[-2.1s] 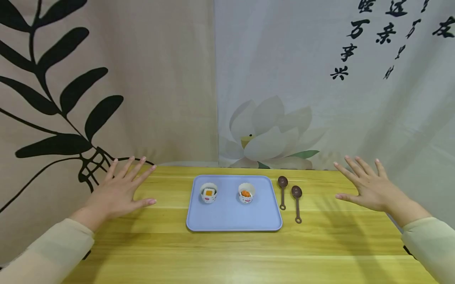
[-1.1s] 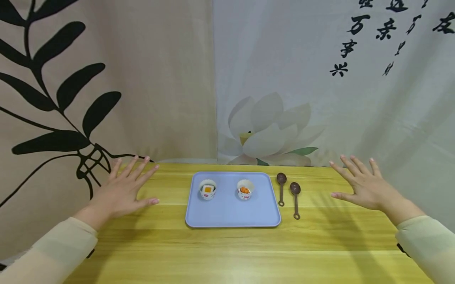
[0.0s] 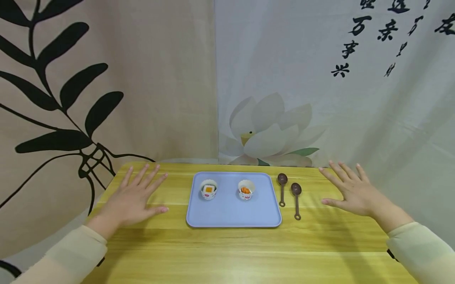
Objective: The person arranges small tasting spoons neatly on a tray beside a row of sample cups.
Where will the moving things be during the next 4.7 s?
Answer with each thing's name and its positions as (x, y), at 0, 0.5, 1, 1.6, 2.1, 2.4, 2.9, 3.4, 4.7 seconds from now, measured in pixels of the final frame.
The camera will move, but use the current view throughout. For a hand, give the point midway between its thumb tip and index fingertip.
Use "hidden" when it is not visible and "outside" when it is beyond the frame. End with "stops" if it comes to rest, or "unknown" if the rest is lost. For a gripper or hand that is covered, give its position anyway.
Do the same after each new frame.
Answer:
right hand: (317, 184) (313, 187) (307, 192) (299, 195) (292, 197) (287, 199) (280, 201) (273, 204) unknown

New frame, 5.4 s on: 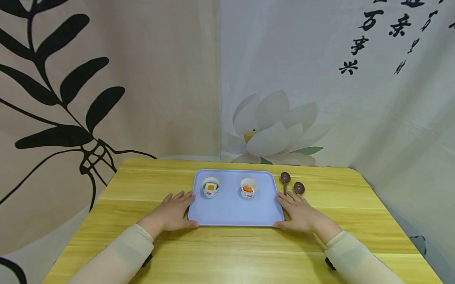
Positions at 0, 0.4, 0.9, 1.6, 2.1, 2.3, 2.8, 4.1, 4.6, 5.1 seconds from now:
small brown tasting spoon: (299, 191) (299, 191) (299, 191) (299, 191) (299, 191) (299, 191) (299, 191) (297, 201) stops

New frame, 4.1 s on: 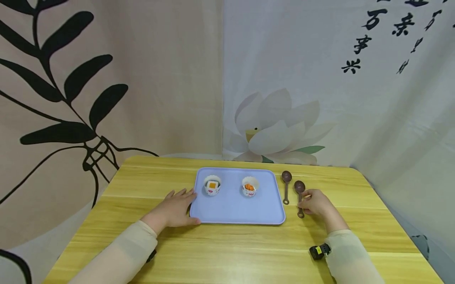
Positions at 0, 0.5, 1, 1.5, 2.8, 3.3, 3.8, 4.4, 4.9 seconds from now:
small brown tasting spoon: (300, 198) (299, 198) (299, 198) (302, 198) (298, 186) (291, 183) (282, 182) (270, 180) (261, 180)
right hand: (296, 200) (295, 201) (296, 201) (298, 200) (296, 192) (289, 189) (280, 187) (268, 185) (259, 184)

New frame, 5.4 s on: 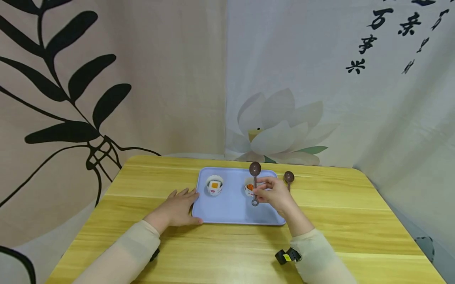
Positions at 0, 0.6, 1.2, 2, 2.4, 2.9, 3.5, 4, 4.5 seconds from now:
small brown tasting spoon: (255, 182) (244, 184) (237, 186) (233, 189) stops
right hand: (250, 186) (239, 188) (233, 190) (229, 193) stops

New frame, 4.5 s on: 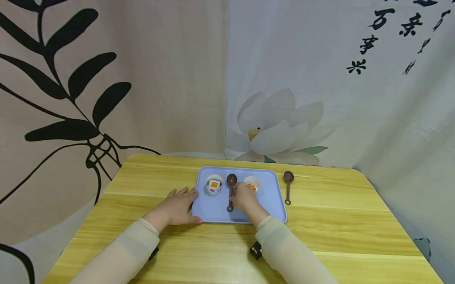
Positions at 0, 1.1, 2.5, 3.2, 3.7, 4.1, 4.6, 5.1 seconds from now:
right hand: (227, 194) (231, 192) (250, 184) (266, 182) (275, 179) (281, 181) (285, 183) (286, 186)

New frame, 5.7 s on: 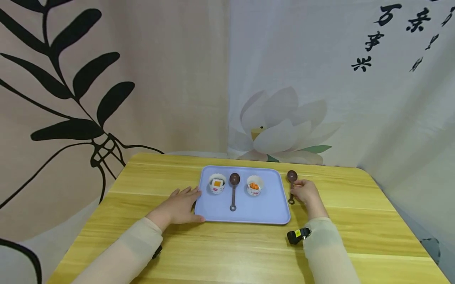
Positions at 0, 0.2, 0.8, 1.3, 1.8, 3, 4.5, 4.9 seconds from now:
small brown tasting spoon: (291, 186) (291, 186) (290, 185) (290, 187) (291, 187) (291, 186) (278, 191) (276, 191)
right hand: (288, 188) (288, 188) (285, 188) (286, 189) (286, 189) (286, 188) (273, 193) (271, 193)

